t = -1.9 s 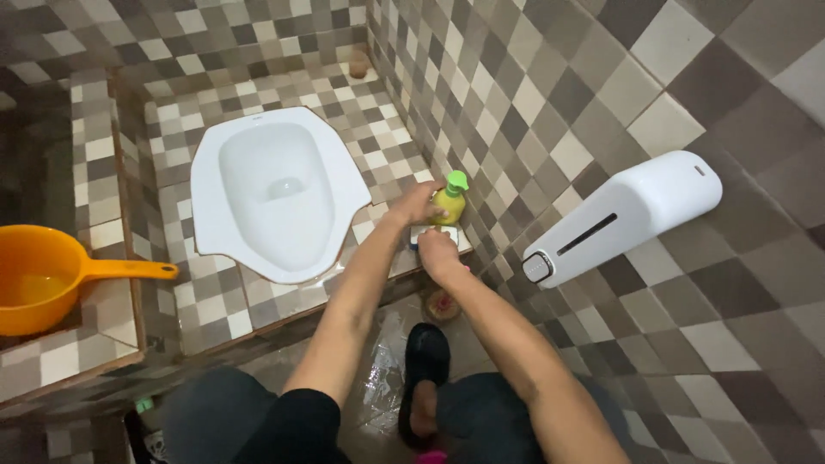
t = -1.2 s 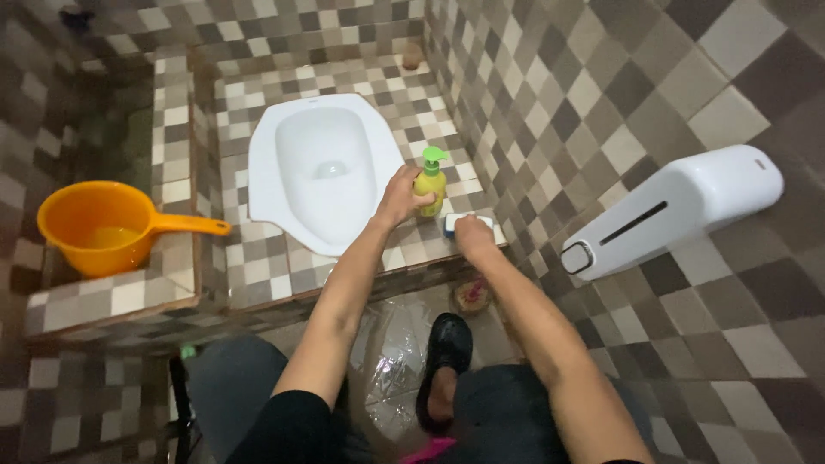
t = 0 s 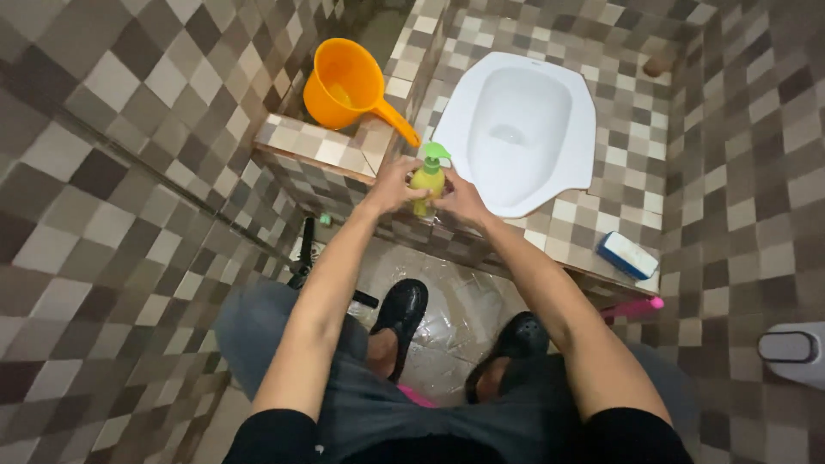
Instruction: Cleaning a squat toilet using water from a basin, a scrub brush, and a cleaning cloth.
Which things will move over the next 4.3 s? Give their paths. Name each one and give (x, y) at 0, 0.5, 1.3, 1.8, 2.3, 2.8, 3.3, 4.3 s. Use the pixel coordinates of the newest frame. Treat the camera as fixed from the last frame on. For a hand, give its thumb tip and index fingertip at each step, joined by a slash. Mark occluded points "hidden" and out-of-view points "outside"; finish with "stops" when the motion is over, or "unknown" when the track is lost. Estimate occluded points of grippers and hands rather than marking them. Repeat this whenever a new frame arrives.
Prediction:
yellow soap bottle with green pump: (428, 182) (460, 240) (471, 285) stops
white and blue scrub brush: (627, 255) (627, 255) (627, 255) (627, 255) (632, 271) (644, 275) (665, 199) (673, 223)
left hand: (431, 191)/(425, 164) (440, 176)/(441, 176) (458, 190)/(460, 189) (468, 165)/(463, 172) (477, 158)/(479, 157) (461, 153)/(464, 149) (454, 190)/(453, 159) (444, 171)/(450, 156)
right hand: (426, 203)/(433, 171) (456, 262)/(467, 227) (477, 299)/(485, 283) (526, 262)/(530, 270) (627, 267)/(629, 247) (610, 262)/(611, 265) (639, 209)/(656, 202) (656, 233)/(657, 234)

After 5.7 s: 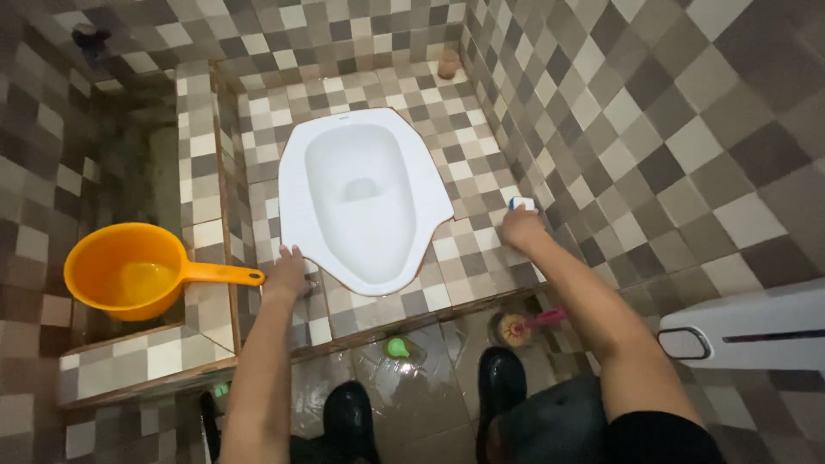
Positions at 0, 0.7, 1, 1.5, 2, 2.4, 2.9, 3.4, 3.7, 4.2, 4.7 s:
white and blue scrub brush: (522, 210) (488, 171) (468, 220) (478, 170) (507, 215) (487, 179) (492, 217) (493, 187) (456, 236) (483, 213) (491, 241)
right hand: (514, 226)/(518, 223) (490, 187)/(483, 164) (471, 236)/(464, 215) (478, 188)/(472, 171) (511, 223)/(502, 200) (485, 195)/(484, 175) (505, 227)/(490, 206) (492, 200)/(503, 180) (460, 254)/(466, 225) (491, 227)/(494, 210) (499, 244)/(499, 242)

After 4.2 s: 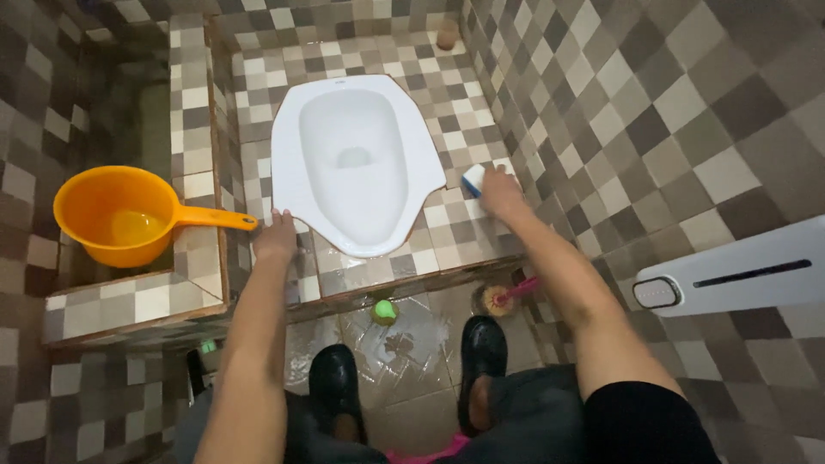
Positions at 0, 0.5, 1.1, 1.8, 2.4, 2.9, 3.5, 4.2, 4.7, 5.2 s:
white and blue scrub brush: (480, 183) (486, 211) (492, 218) (465, 185) (507, 178) (499, 141) (502, 144) (504, 149) (493, 129) (491, 179)
left hand: (285, 248)/(285, 215) (285, 247)/(289, 212) (289, 250)/(289, 215) (290, 249)/(287, 215) (285, 248)/(289, 213) (284, 256)/(288, 219) (295, 253)/(289, 214) (303, 258)/(292, 220) stops
right hand: (487, 197)/(491, 181) (494, 214)/(494, 212) (493, 211)/(494, 200) (479, 198)/(479, 184) (504, 187)/(508, 188) (499, 146)/(506, 140) (500, 157)/(503, 156) (507, 167)/(509, 145) (493, 140)/(500, 123) (482, 205)/(484, 203)

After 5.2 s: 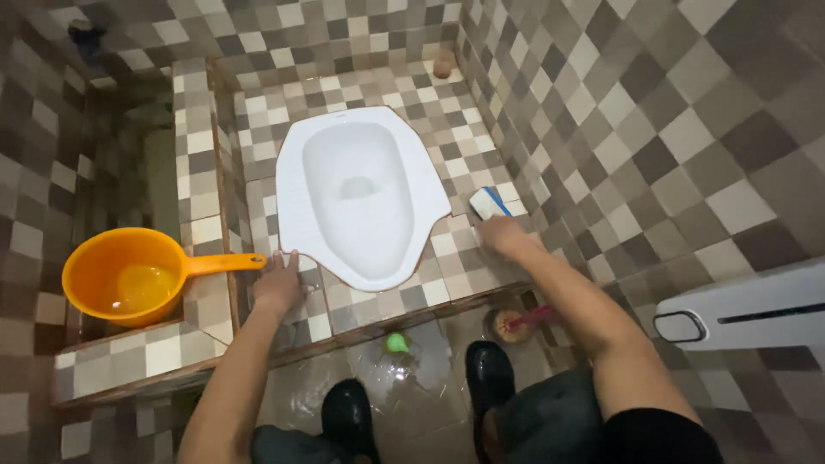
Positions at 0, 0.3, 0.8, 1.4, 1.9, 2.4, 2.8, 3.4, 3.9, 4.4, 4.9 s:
white and blue scrub brush: (491, 208) (497, 192) (492, 182) (512, 199) (492, 155) (514, 202) (484, 160) (503, 208) (450, 241) (501, 236) (492, 253)
right hand: (483, 234)/(484, 231) (500, 214)/(502, 192) (491, 200)/(500, 177) (508, 212)/(514, 213) (485, 165)/(497, 160) (510, 211)/(518, 210) (476, 174)/(492, 155) (499, 230)/(503, 204) (462, 266)/(453, 237) (503, 251)/(504, 243) (503, 275)/(503, 251)

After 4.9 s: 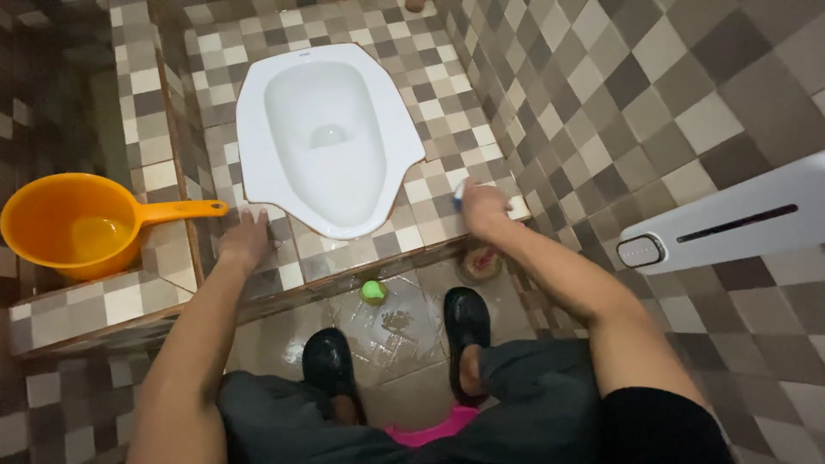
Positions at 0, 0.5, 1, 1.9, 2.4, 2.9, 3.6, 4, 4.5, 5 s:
white and blue scrub brush: (468, 196) (422, 187) (479, 161) (428, 159) (469, 199) (399, 192) (393, 209) (440, 183) (408, 180) (420, 226)
left hand: (263, 248)/(262, 215) (270, 248)/(262, 216) (259, 255)/(259, 238) (253, 264)/(257, 243) (251, 267)/(259, 243) (250, 259)/(257, 248) (251, 262)/(255, 251) (252, 262)/(258, 246) (255, 256)/(257, 248) (250, 268)/(261, 243)
right hand: (479, 218)/(479, 194) (430, 202)/(434, 191) (472, 175)/(480, 163) (432, 178)/(435, 157) (469, 216)/(462, 202) (410, 198)/(410, 196) (406, 210)/(405, 211) (453, 185)/(451, 183) (416, 191)/(416, 178) (434, 230)/(426, 220)

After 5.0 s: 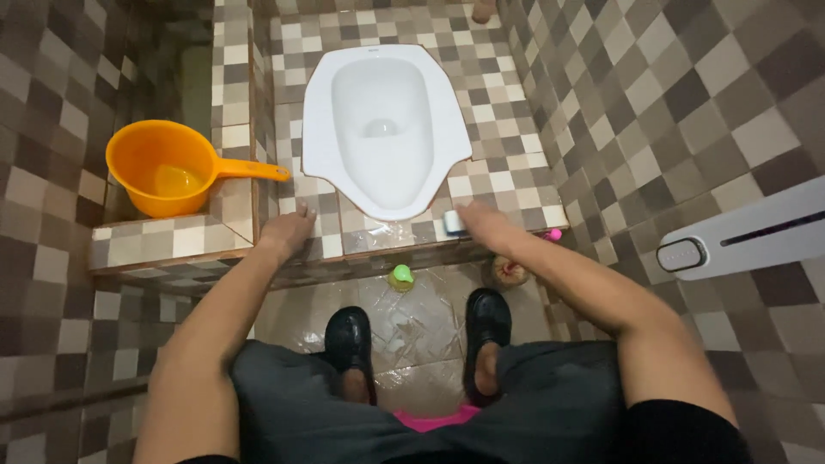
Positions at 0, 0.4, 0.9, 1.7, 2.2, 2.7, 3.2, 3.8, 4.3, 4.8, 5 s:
white and blue scrub brush: (459, 223) (473, 200) (396, 226) (342, 221) (356, 220) (325, 214) (297, 170) (313, 232) (294, 199) (301, 263) (297, 234)
left hand: (298, 236)/(311, 216) (297, 236)/(308, 223) (299, 238)/(307, 232) (284, 221)/(292, 201) (261, 196)/(268, 178) (255, 198)/(257, 180) (257, 202)/(251, 176) (255, 195)/(252, 174) stops
right hand: (472, 229)/(466, 218) (484, 206)/(482, 206) (415, 228)/(395, 214) (359, 235)/(348, 215) (373, 228)/(355, 210) (346, 227)/(325, 207) (304, 181)/(294, 156) (336, 229)/(311, 221) (307, 211)/(301, 187) (315, 253)/(291, 256) (316, 233)/(289, 235)

